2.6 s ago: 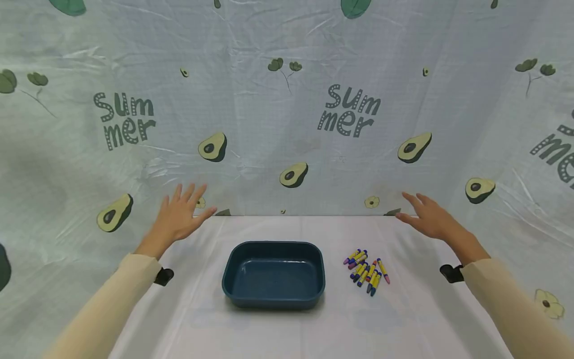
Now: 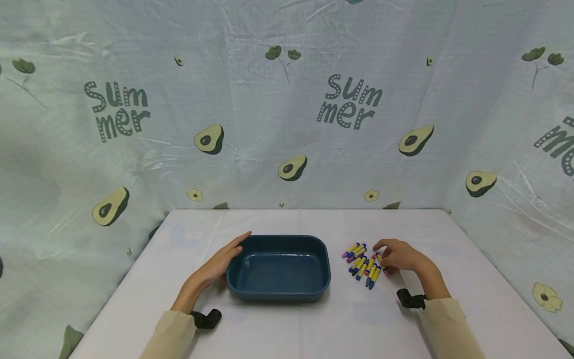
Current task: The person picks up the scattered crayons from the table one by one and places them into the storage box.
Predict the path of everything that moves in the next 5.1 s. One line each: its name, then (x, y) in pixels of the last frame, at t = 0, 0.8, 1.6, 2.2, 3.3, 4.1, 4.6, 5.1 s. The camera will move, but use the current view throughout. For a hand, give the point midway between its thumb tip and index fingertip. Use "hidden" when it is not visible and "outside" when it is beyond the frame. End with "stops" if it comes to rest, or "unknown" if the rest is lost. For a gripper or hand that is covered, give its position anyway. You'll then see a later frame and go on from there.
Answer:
pink crayon with yellow wrapper: (380, 260) (380, 258) (382, 250) (376, 246) (348, 244) (303, 233) (285, 242) (269, 255)
right hand: (373, 257) (374, 258) (374, 247) (365, 241) (339, 242) (293, 232) (274, 240) (259, 252)

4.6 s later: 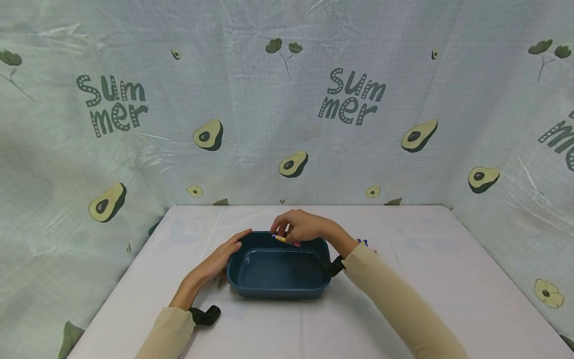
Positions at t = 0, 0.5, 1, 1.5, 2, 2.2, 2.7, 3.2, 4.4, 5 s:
pink crayon with yellow wrapper: (285, 240) (270, 253) (265, 263) stops
right hand: (275, 238) (259, 250) (254, 260) (252, 263) (252, 265) (252, 265) (257, 260) (273, 245) (364, 248) (357, 241)

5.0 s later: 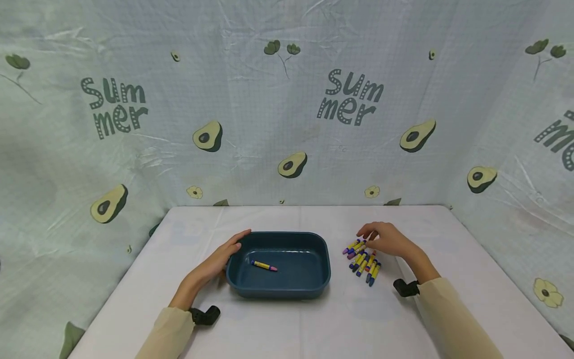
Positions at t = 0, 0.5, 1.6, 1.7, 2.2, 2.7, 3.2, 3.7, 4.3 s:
purple crayon with yellow wrapper: (351, 246) (351, 247) (354, 242) (354, 241) (352, 234) (347, 229) (340, 224) (330, 224) (314, 225)
right hand: (356, 240) (342, 245) (343, 242) (344, 240) (343, 233) (338, 227) (329, 223) (318, 222) (303, 223)

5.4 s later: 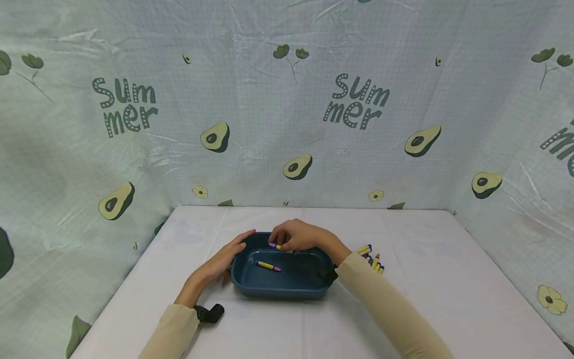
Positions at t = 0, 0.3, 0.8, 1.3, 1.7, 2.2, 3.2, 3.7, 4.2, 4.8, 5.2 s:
purple crayon with yellow wrapper: (283, 248) (278, 253) (274, 256) (272, 260) stops
right hand: (271, 246) (268, 251) (265, 255) (263, 259) (261, 259) (260, 260) (261, 259) (268, 253) (286, 245) (322, 237) (343, 239)

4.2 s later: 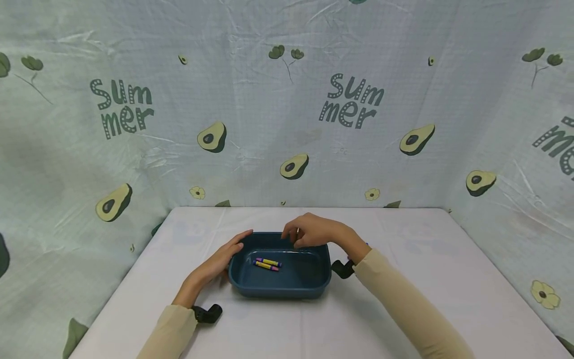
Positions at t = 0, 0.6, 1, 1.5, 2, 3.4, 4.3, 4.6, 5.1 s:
blue crayon with yellow wrapper: (359, 248) (359, 248) (359, 248) (359, 248) (359, 248) (360, 243) (357, 238) (354, 238) (351, 236)
right hand: (285, 243) (320, 234) (341, 236) (349, 237) (348, 244) (351, 244) (348, 237) (345, 236) (342, 232)

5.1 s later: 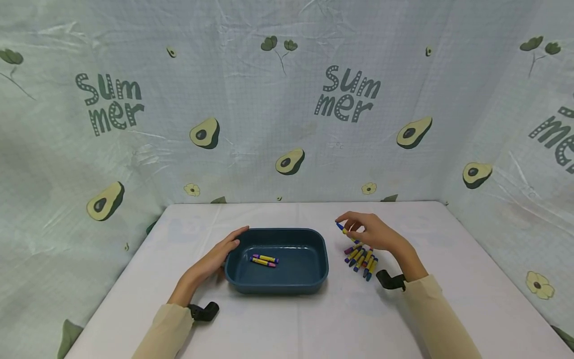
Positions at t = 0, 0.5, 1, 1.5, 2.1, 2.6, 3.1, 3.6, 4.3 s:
blue crayon with yellow wrapper: (347, 233) (337, 234) (315, 230) (296, 232) (278, 240) (274, 245) (270, 250) (268, 253) (266, 255)
right hand: (338, 229) (327, 230) (305, 227) (284, 230) (268, 238) (263, 244) (259, 248) (257, 251) (258, 253)

